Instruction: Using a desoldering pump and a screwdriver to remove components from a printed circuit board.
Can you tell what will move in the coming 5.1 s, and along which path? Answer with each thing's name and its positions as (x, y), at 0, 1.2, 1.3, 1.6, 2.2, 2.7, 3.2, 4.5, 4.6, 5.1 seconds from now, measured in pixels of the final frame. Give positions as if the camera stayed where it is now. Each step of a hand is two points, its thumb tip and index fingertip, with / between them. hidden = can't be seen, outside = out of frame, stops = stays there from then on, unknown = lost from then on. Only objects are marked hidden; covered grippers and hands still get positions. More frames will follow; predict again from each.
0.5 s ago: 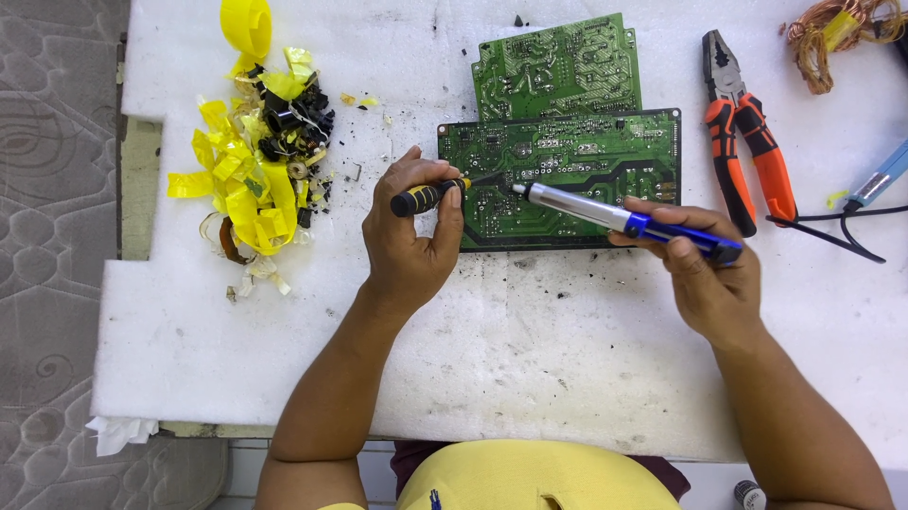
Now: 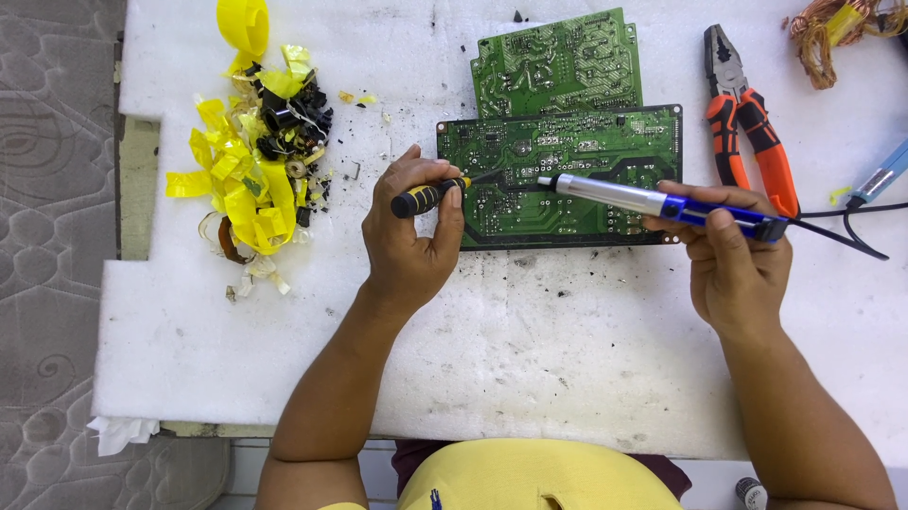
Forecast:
black and yellow screwdriver: (441, 191) (440, 194) (443, 196) (457, 188) (440, 170) (451, 184) (456, 187) (465, 192) (465, 194) (471, 208)
blue and silver desoldering pump: (664, 205) (756, 178) (759, 183) (747, 186) (701, 205) (722, 205) (750, 198) (761, 197) (740, 209) (740, 211)
left hand: (453, 192)/(443, 171) (451, 194)/(441, 175) (456, 197)/(445, 176) (466, 193)/(459, 170) (440, 175)/(431, 150) (450, 185)/(442, 159) (455, 186)/(449, 160) (465, 195)/(458, 166) (467, 195)/(461, 168) (482, 211)/(471, 179)
right hand: (717, 215)/(699, 193) (816, 192)/(807, 172) (818, 193)/(811, 176) (807, 192)/(794, 176) (753, 213)/(742, 190) (780, 209)/(766, 186) (814, 196)/(803, 180) (829, 195)/(819, 177) (803, 207)/(790, 187) (807, 209)/(800, 186)

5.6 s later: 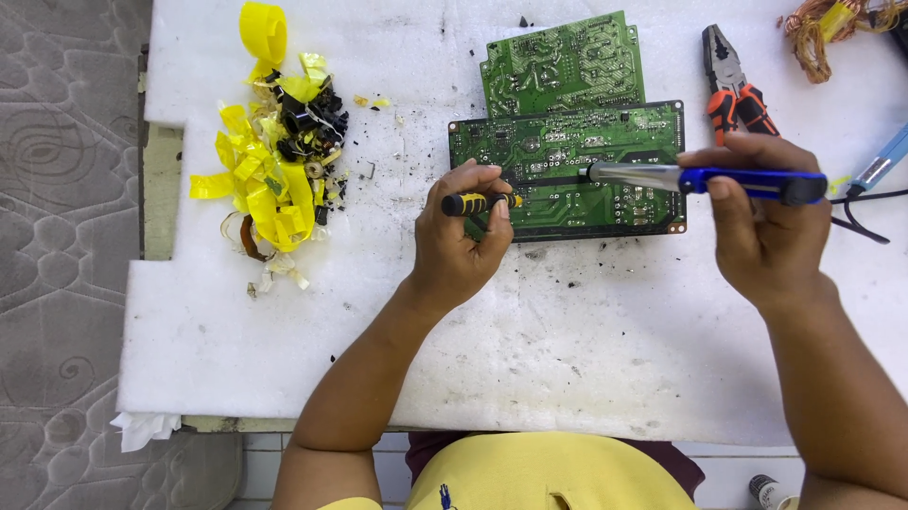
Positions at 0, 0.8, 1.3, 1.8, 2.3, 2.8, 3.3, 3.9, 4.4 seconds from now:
blue and silver desoldering pump: (687, 180) (714, 135) (724, 140) (705, 137) (688, 139) (687, 127) (793, 109) (754, 111) (747, 110)
right hand: (721, 182)/(736, 144) (872, 145)/(708, 156) (784, 93)/(717, 143) (746, 107)/(695, 124) (723, 116)/(673, 132) (686, 111)/(679, 93) (907, 96)/(798, 98) (768, 73)/(750, 95) (768, 77)/(738, 102)

